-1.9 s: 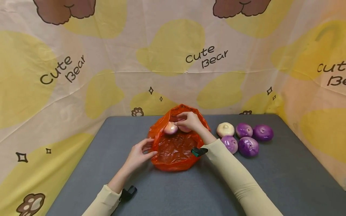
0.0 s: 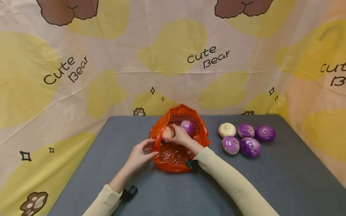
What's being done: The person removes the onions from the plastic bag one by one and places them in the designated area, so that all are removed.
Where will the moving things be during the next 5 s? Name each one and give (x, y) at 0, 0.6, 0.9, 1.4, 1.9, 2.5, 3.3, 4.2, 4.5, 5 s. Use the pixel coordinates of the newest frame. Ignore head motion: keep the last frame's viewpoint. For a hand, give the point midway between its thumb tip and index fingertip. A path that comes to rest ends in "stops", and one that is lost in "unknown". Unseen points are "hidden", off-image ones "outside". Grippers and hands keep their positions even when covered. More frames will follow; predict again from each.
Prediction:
white onion with a purple tinge: (168, 134) (167, 135) (167, 136) (169, 136) (172, 136) (181, 133) (206, 131) (234, 130) (246, 131) (261, 134)
right hand: (165, 133) (163, 134) (163, 134) (165, 135) (169, 136) (179, 132) (205, 131) (233, 130) (244, 130) (261, 133)

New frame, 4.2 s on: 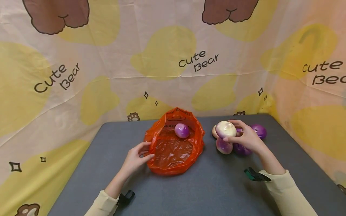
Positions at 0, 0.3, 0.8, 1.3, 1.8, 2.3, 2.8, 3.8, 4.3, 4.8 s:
white onion with a purple tinge: (226, 130) (237, 130) (251, 133) (261, 137) (266, 143) (265, 147) stops
right hand: (225, 130) (236, 130) (251, 132) (261, 137) (265, 143) (264, 147) (262, 147) (263, 148) (264, 148) (267, 147)

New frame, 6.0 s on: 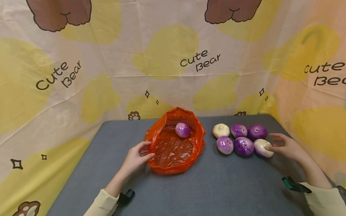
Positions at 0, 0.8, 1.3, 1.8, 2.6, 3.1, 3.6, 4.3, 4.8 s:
purple onion: (183, 130) (183, 130) (183, 130) (183, 130) (183, 130) (183, 130) (178, 131) (170, 136) (169, 138)
right hand: (267, 141) (231, 126) (205, 123) (187, 123) (180, 124) (181, 125) (178, 128) (170, 136) (166, 137)

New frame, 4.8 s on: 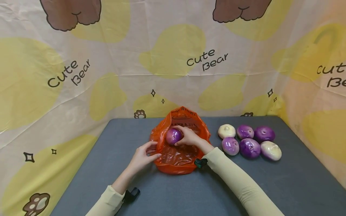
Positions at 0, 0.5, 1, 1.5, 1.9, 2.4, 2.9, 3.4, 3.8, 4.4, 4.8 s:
purple onion: (174, 137) (173, 138) (174, 139) (176, 135) (179, 132) (187, 130) (198, 128) (216, 127) (232, 127) (253, 129) (269, 131)
right hand: (171, 136) (170, 137) (170, 137) (173, 134) (176, 131) (184, 130) (196, 127) (214, 126) (230, 126) (253, 127) (269, 129)

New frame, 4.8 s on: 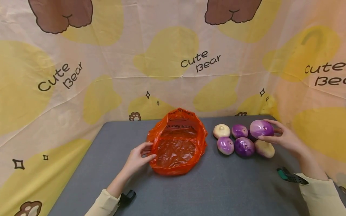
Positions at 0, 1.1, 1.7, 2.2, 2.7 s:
purple onion: (262, 130) hidden (283, 146) (284, 148) hidden

